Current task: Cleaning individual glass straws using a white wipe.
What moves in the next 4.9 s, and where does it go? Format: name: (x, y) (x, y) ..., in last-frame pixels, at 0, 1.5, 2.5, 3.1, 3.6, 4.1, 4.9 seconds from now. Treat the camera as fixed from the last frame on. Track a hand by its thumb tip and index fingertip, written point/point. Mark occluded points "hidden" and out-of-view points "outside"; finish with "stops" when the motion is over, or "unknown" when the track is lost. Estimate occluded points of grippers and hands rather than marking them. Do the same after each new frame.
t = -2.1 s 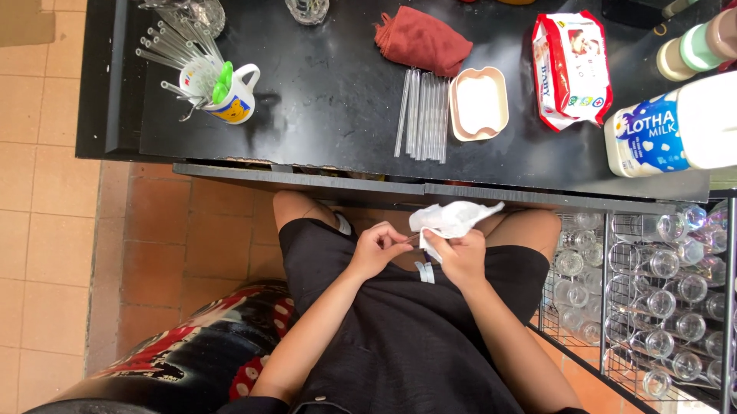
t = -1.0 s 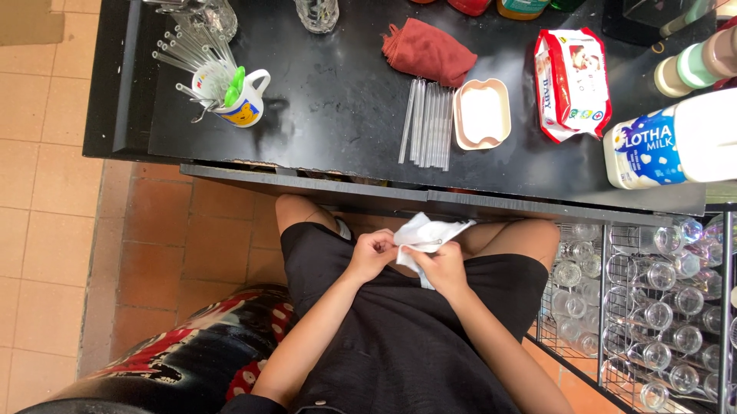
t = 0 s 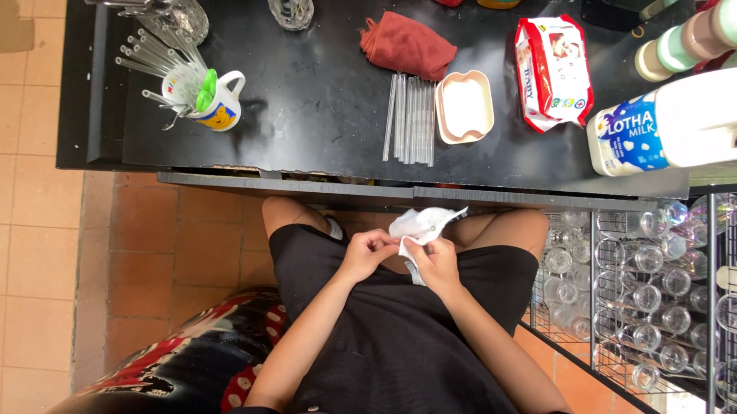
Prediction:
white wipe: (424, 227) (414, 237) (450, 223) (422, 230) (485, 213) (435, 238) (414, 244)
clear glass straw: (401, 241) (395, 250) (418, 244) (398, 246) (366, 168) (367, 105) (386, 128)
left hand: (396, 248)/(395, 245) (392, 249)/(400, 251) (400, 254)/(400, 249) (396, 254)/(397, 250) (356, 209)/(357, 202) (364, 140)/(358, 126) (159, 121)/(127, 97)
right hand: (407, 242)/(405, 238) (401, 252)/(402, 244) (431, 241)/(432, 236) (408, 248)/(406, 246) (474, 230)/(470, 224) (423, 259)/(418, 253) (406, 264)/(400, 256)

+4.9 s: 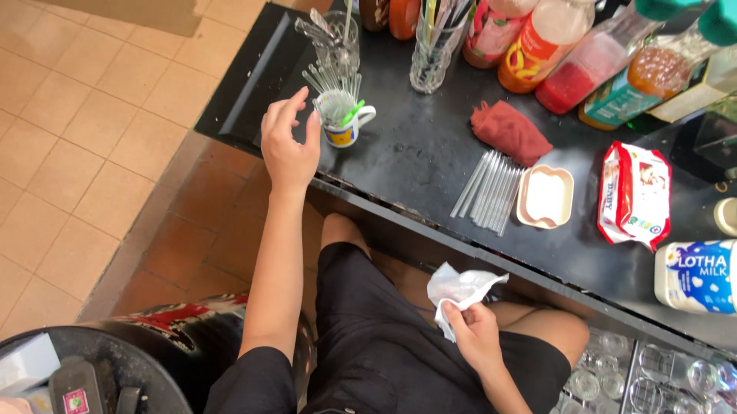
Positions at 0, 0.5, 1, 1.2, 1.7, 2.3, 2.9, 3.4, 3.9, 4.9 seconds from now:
white wipe: (461, 290) (457, 300) (470, 288) (489, 280) (507, 284) (498, 289) (483, 288) (485, 295) (504, 293) (464, 285)
clear glass straw: hidden (298, 102) (460, 266) (460, 290) (465, 287) (461, 288) (456, 291) (455, 286) (464, 282) (445, 290)
left hand: (317, 115)/(308, 91) (275, 100)/(272, 93) (411, 254)/(413, 261) (444, 287)/(441, 289) (445, 294)/(451, 287) (446, 294)/(451, 288) (444, 294)/(447, 291) (440, 282)/(443, 279) (441, 282)/(443, 278) (439, 285)/(441, 289)
right hand: (448, 305)/(443, 297) (442, 312)/(439, 307) (463, 300)/(456, 292) (475, 290)/(470, 284) (480, 289)/(487, 283) (470, 293)/(478, 285) (470, 292)/(470, 286) (473, 294)/(476, 289) (495, 289)/(496, 290) (452, 291)/(453, 283)

